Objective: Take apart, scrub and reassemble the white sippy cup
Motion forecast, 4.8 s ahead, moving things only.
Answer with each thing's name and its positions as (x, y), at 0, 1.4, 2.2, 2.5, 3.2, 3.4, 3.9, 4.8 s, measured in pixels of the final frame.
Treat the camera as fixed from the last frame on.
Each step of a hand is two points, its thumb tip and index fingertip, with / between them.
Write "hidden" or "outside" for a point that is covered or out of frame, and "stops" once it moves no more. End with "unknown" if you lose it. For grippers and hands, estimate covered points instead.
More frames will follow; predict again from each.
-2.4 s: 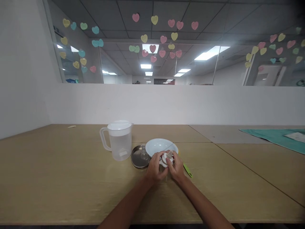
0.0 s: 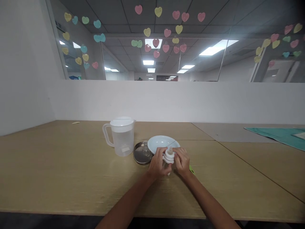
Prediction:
clear dome cap: (146, 149) (146, 149) (146, 149) (146, 149) (146, 149) (145, 146) (145, 147) (166, 149)
left hand: (170, 165)/(169, 150) (171, 165)/(168, 149) (170, 166)/(168, 146) (170, 166)/(168, 146) (167, 161)/(161, 144) (148, 147)/(146, 139) (147, 154)/(145, 144) (170, 158)/(170, 147)
right hand: (175, 155)/(170, 152) (176, 155)/(172, 149) (169, 156)/(170, 154) (168, 156)/(170, 153) (168, 157)/(169, 154) (168, 157)/(169, 154) (168, 157)/(169, 153) (166, 159)/(171, 145)

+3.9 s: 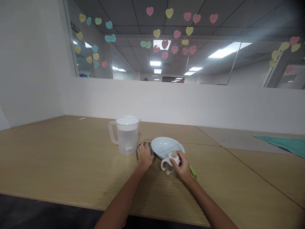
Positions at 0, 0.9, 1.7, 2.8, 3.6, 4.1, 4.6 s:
clear dome cap: (148, 147) (170, 150) (173, 154) (173, 154) (173, 153) (175, 153) (178, 154)
left hand: (150, 154)/(148, 144) (173, 160)/(174, 149) (173, 161)/(174, 150) (173, 161)/(175, 150) (173, 162)/(173, 149) (174, 169)/(171, 147) (174, 169)/(173, 147)
right hand: (171, 159)/(172, 155) (169, 161)/(175, 147) (172, 160)/(175, 150) (172, 161)/(175, 149) (172, 161)/(175, 149) (174, 160)/(177, 148) (174, 158)/(180, 148)

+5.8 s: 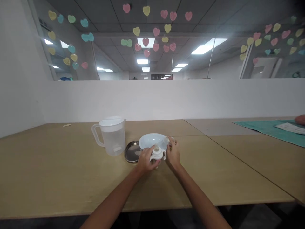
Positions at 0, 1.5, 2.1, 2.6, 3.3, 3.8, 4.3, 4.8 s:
white screw ring with nipple and straw: (157, 151) (159, 152) (159, 151) (158, 150) (166, 140) (179, 138) (176, 139) (173, 140)
clear dome cap: (168, 141) (152, 145) stops
right hand: (169, 146)/(167, 137) (155, 154)/(158, 150) (168, 147)/(167, 139) (165, 150)/(166, 140) (166, 143)/(167, 138) (177, 139)/(179, 139) unknown

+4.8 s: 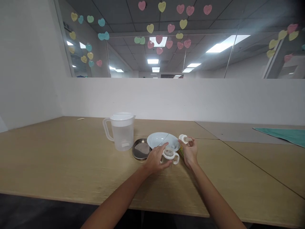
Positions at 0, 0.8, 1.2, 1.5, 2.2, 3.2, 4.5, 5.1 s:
white screw ring with nipple and straw: (183, 139) (176, 140) (175, 141) (175, 141) (175, 142) (177, 142) (175, 145) (170, 146)
translucent plastic pitcher with lid: (122, 131) (122, 131) (122, 131) (122, 131) (122, 131) (122, 131) (122, 130) (140, 127)
left hand: (172, 162)/(168, 144) (172, 161)/(168, 145) (170, 159)/(169, 147) (169, 159)/(169, 148) (170, 159)/(169, 148) (170, 160)/(170, 148) (132, 134)/(112, 134) (142, 139)/(132, 127)
right hand: (180, 140)/(187, 139) (175, 142)/(179, 139) (173, 144)/(178, 142) (172, 144)/(179, 144) (172, 145)/(181, 143) (177, 142)/(182, 135) (174, 145)/(176, 138) (180, 143)/(178, 137)

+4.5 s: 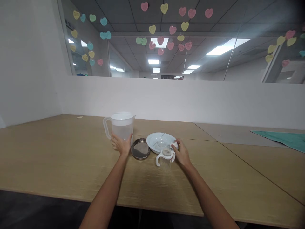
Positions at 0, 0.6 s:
translucent plastic pitcher with lid: (122, 130) (139, 127)
left hand: (131, 134)/(112, 133) (141, 138)/(132, 126)

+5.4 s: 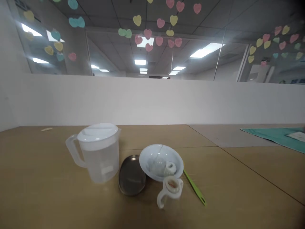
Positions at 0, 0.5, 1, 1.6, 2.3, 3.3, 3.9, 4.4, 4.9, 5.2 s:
clear dome cap: (158, 165) (158, 165) (158, 165) (158, 165) (157, 165) (145, 161) (144, 153) (139, 153) (137, 155) (135, 160)
green bottle brush with yellow sponge: (191, 182) (191, 182) (191, 182) (188, 172) (187, 166) (190, 150) (171, 158) (169, 160) (175, 150) (178, 150)

